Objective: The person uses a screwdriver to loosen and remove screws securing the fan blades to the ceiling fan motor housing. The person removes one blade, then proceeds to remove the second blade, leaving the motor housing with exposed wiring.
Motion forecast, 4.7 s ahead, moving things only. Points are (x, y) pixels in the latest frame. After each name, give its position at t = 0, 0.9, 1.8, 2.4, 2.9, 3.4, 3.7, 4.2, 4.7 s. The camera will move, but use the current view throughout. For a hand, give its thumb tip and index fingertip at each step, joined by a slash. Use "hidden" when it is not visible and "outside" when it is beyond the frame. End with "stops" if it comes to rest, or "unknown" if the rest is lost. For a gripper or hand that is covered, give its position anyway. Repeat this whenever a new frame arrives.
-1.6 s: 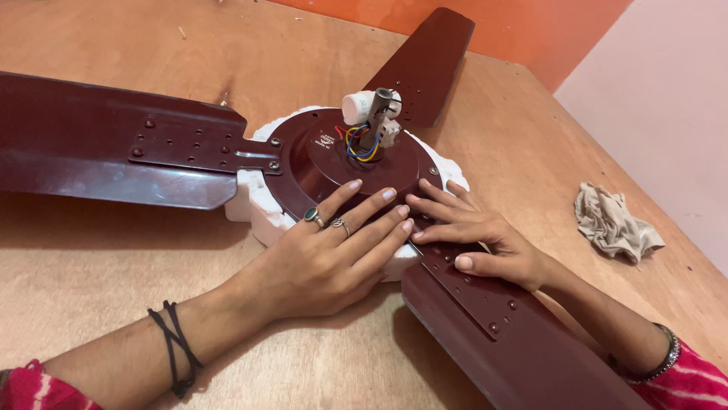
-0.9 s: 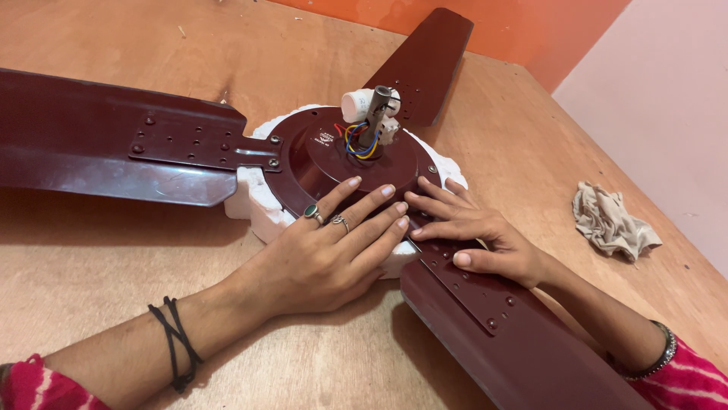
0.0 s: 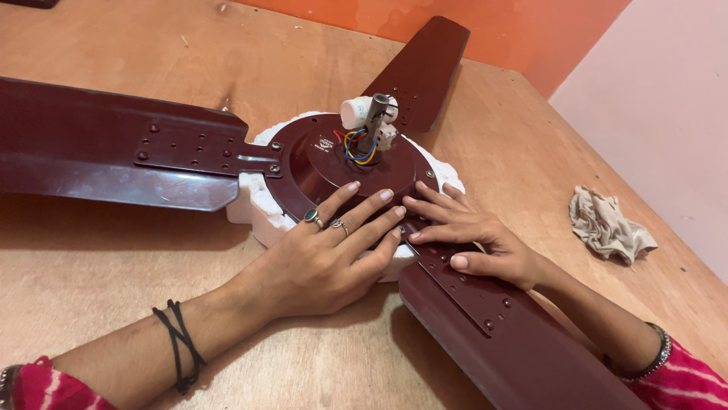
green-handled screwdriver: hidden (483, 233) (469, 159) (468, 163) (473, 158) (474, 161) stops
right hand: (454, 262)/(414, 239) (472, 229)/(497, 228) (480, 149)/(468, 136) (476, 155)/(469, 138) (485, 140)/(479, 129) (483, 148)/(482, 135) (475, 161)/(472, 142) (483, 155)/(476, 149) (482, 159)/(473, 157)

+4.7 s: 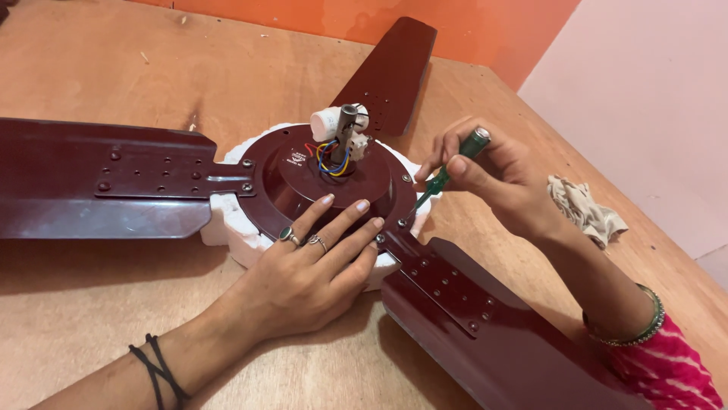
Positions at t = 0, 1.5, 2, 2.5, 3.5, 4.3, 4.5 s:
right hand: (455, 164)/(447, 162) (458, 159)/(453, 126) (456, 159)/(464, 133) (461, 150)/(475, 113) (460, 152)/(465, 119) (457, 159)/(461, 122) (451, 169)/(465, 123)

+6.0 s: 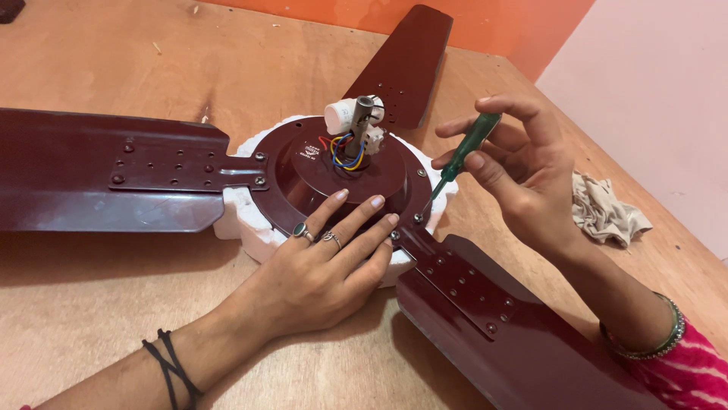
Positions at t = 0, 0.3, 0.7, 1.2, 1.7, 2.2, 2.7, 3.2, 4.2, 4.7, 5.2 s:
green-handled screwdriver: (460, 158) (467, 165) (466, 163) (462, 157) (461, 157) (463, 162) (468, 164) (463, 158) (466, 158) (461, 156) (477, 173)
right hand: (469, 157)/(480, 106) (472, 155)/(493, 123) (477, 147)/(496, 115) (447, 175)/(494, 107) (459, 169)/(488, 107) (467, 166)/(490, 113) (486, 155)/(502, 122) (472, 158)/(486, 116) (449, 172)/(501, 89) (461, 176)/(447, 144) (448, 177)/(442, 175)

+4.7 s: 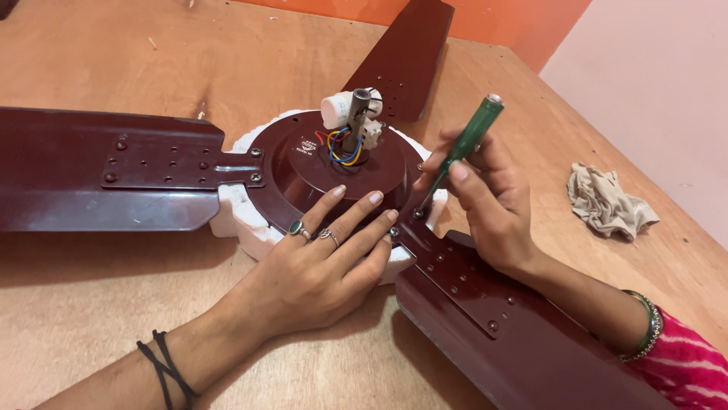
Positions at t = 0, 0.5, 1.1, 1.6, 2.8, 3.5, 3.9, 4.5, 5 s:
green-handled screwdriver: (461, 150) (477, 167) (467, 159) (445, 145) (471, 156) (451, 146) (455, 148) (454, 146) (460, 153)
right hand: (461, 171)/(446, 138) (447, 172)/(442, 170) (434, 186)/(463, 147) (440, 174)/(444, 137) (432, 184)/(432, 169) (434, 182)/(429, 145) (434, 185)/(431, 164) (437, 178)/(427, 145) (428, 191)/(428, 159)

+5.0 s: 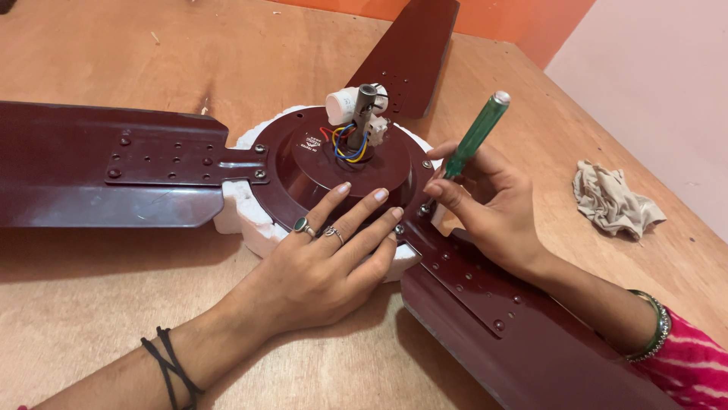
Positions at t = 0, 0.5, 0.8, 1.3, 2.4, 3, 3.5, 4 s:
green-handled screwdriver: (466, 149) (456, 139) (460, 142) (473, 146) (474, 148) (470, 143) (475, 147) (491, 155)
right hand: (433, 188)/(434, 155) (445, 177)/(434, 147) (436, 182)/(434, 156) (443, 177)/(441, 140) (436, 181)/(447, 138) (446, 176)/(445, 140) (439, 181)/(444, 151) (452, 173)/(465, 117)

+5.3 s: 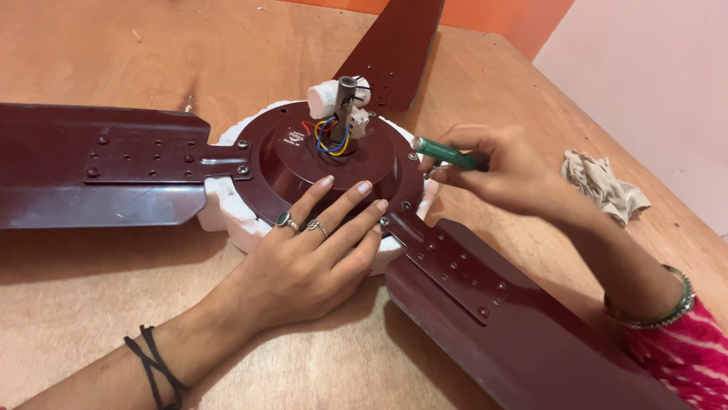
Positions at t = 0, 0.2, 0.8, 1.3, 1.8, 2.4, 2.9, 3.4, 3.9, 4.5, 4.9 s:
green-handled screwdriver: (461, 159) (477, 142) (483, 151) (495, 123) (441, 165) (441, 169) (438, 169) (429, 172) (420, 174) (435, 123) hidden
left hand: (357, 259)/(365, 235) (357, 257)/(365, 234) (358, 256)/(366, 232) (358, 256)/(367, 233) (361, 260)/(370, 233) (361, 260)/(371, 232) (363, 259)/(373, 230) (469, 146)/(485, 103) (457, 134)/(480, 113) (450, 135)/(448, 115) (473, 135)/(471, 124)
right hand: (436, 176)/(427, 165) (463, 163)/(460, 153) (478, 168)/(484, 158) (495, 136)/(476, 119) (447, 171)/(440, 141) (446, 175)/(443, 145) (440, 177)/(437, 148) (422, 176)/(411, 166) (398, 210)/(394, 189) (401, 205)/(394, 189) (411, 202)/(410, 189)

